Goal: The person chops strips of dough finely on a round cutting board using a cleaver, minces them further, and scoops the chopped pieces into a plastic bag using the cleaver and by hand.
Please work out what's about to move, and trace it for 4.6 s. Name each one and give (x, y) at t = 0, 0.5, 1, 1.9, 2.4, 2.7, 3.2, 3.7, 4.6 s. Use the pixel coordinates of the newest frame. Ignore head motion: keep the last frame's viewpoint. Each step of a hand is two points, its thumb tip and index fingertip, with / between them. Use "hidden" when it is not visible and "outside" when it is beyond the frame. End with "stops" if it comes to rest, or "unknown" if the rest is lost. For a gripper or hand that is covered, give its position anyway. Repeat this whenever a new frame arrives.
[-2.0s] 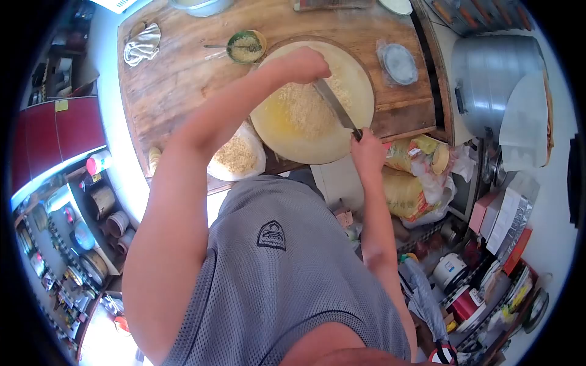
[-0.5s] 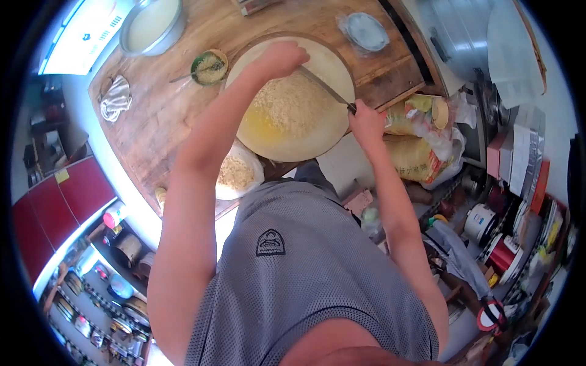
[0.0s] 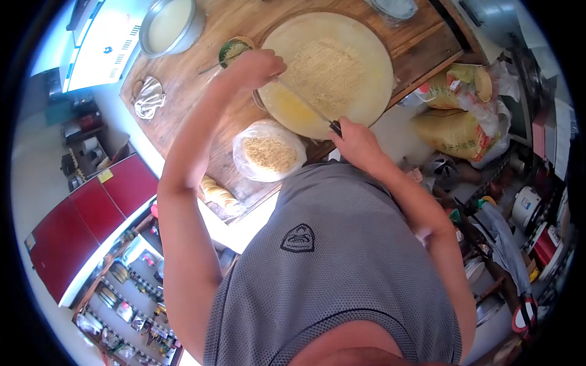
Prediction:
steel cleaver with black handle: (307, 103) (293, 116) (336, 91) (349, 71) (363, 58) (349, 54) (304, 39) (337, 51) (338, 57)
left hand: (275, 79)/(274, 73) (261, 96)/(260, 90) (307, 66)/(306, 60) (262, 78)/(250, 64) (314, 76)/(294, 59) (313, 96)/(301, 74) (277, 64)/(271, 64) (326, 87)/(320, 92) (322, 88)/(318, 94)
right hand: (331, 133)/(344, 130) (319, 142)/(330, 139) (360, 125)/(371, 125) (383, 111)/(388, 106) (378, 117)/(382, 117) (387, 90)/(394, 89) (339, 19)/(337, 14) (357, 24)/(354, 18) (356, 24)/(354, 21)

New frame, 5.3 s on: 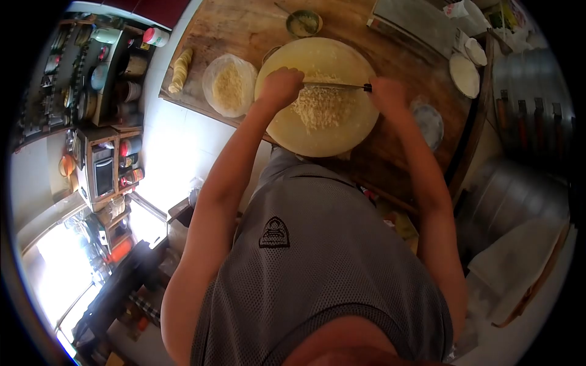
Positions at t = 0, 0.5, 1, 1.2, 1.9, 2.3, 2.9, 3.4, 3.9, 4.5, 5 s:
steel cleaver with black handle: (333, 85) (334, 80) (336, 89) (337, 109) (335, 106) (337, 103) (337, 95) (335, 89) (336, 84) (335, 76) (334, 70)
left hand: (302, 85)/(296, 84) (302, 79)/(296, 78) (300, 91)/(294, 90) (301, 112)/(295, 111) (301, 110)/(295, 109) (298, 105)/(296, 103) (302, 96)/(297, 95) (300, 89)/(295, 88) (300, 87)/(295, 85) (301, 76)/(295, 74) (300, 73)/(295, 71)
right hand: (372, 87)/(374, 87) (371, 82)/(374, 81) (377, 90)/(380, 89) (376, 106)/(378, 106) (372, 106)/(375, 105) (374, 103)/(377, 102) (374, 97)/(379, 95) (374, 91)/(376, 89) (373, 88)/(376, 87) (372, 77)/(376, 76) (372, 72)/(375, 71)

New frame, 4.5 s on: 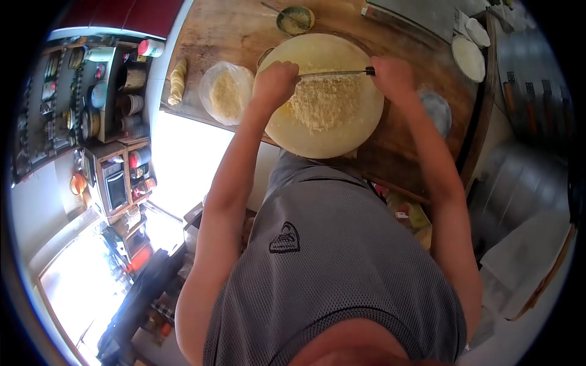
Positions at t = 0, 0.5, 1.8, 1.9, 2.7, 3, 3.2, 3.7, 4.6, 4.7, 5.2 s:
steel cleaver with black handle: (333, 73) (332, 67) (354, 109) (360, 107) (378, 116) (387, 113) (385, 104) (338, 123) (316, 178) (317, 174) (285, 131)
pile of chopped dough pieces: (325, 101) (325, 101) (322, 84) (322, 84) (315, 87) (325, 99) (338, 100) (308, 84) (326, 97) stops
left hand: (298, 77)/(291, 76) (296, 74)/(290, 72) (342, 111)/(337, 83) (337, 114)/(331, 85) (351, 126)/(351, 94) (322, 114)/(318, 83) (333, 121)/(339, 85) (302, 149)/(330, 129) (320, 66)/(332, 51) (318, 73)/(330, 57) (310, 118)/(317, 89)
right hand: (373, 71)/(376, 69) (372, 66)/(374, 64) (387, 110)/(386, 109) (400, 112)/(399, 111) (416, 134)/(417, 135) (428, 151)/(434, 150) (383, 157)/(391, 155) (315, 172)/(319, 172) (289, 193)/(285, 199) (291, 187)/(286, 190) (267, 136)/(265, 142)

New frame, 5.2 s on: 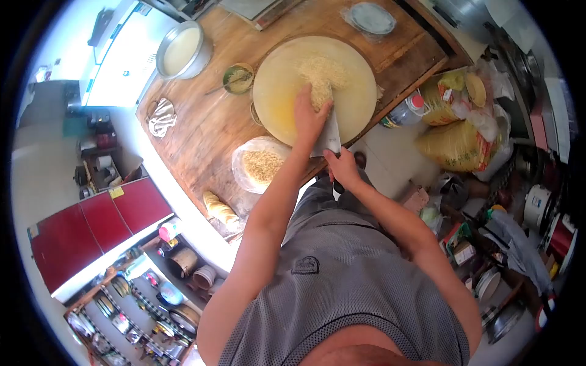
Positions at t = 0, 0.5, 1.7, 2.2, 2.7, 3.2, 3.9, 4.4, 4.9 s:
steel cleaver with black handle: (330, 133) (333, 158) (339, 183) (386, 96) (346, 101) (325, 167) (307, 215) (361, 147) (371, 70)
pile of chopped dough pieces: (321, 84) (315, 121) (322, 74) (322, 74) (329, 76) (308, 135) (269, 170) stops
left hand: (331, 104)/(309, 85) (329, 135)/(296, 119) (230, 139)/(239, 136) (287, 72)/(280, 64) (341, 82)/(323, 69) (317, 143)/(296, 126) (274, 157)/(269, 147) (222, 152)/(228, 157) (233, 147)/(244, 153)
right hand: (324, 151)/(328, 158) (334, 181)/(339, 187) (340, 219)/(346, 221) (391, 124)/(395, 131) (349, 131)/(354, 136) (323, 196)/(328, 198) (320, 248)/(325, 249) (360, 184)/(367, 189) (377, 95)/(386, 101)

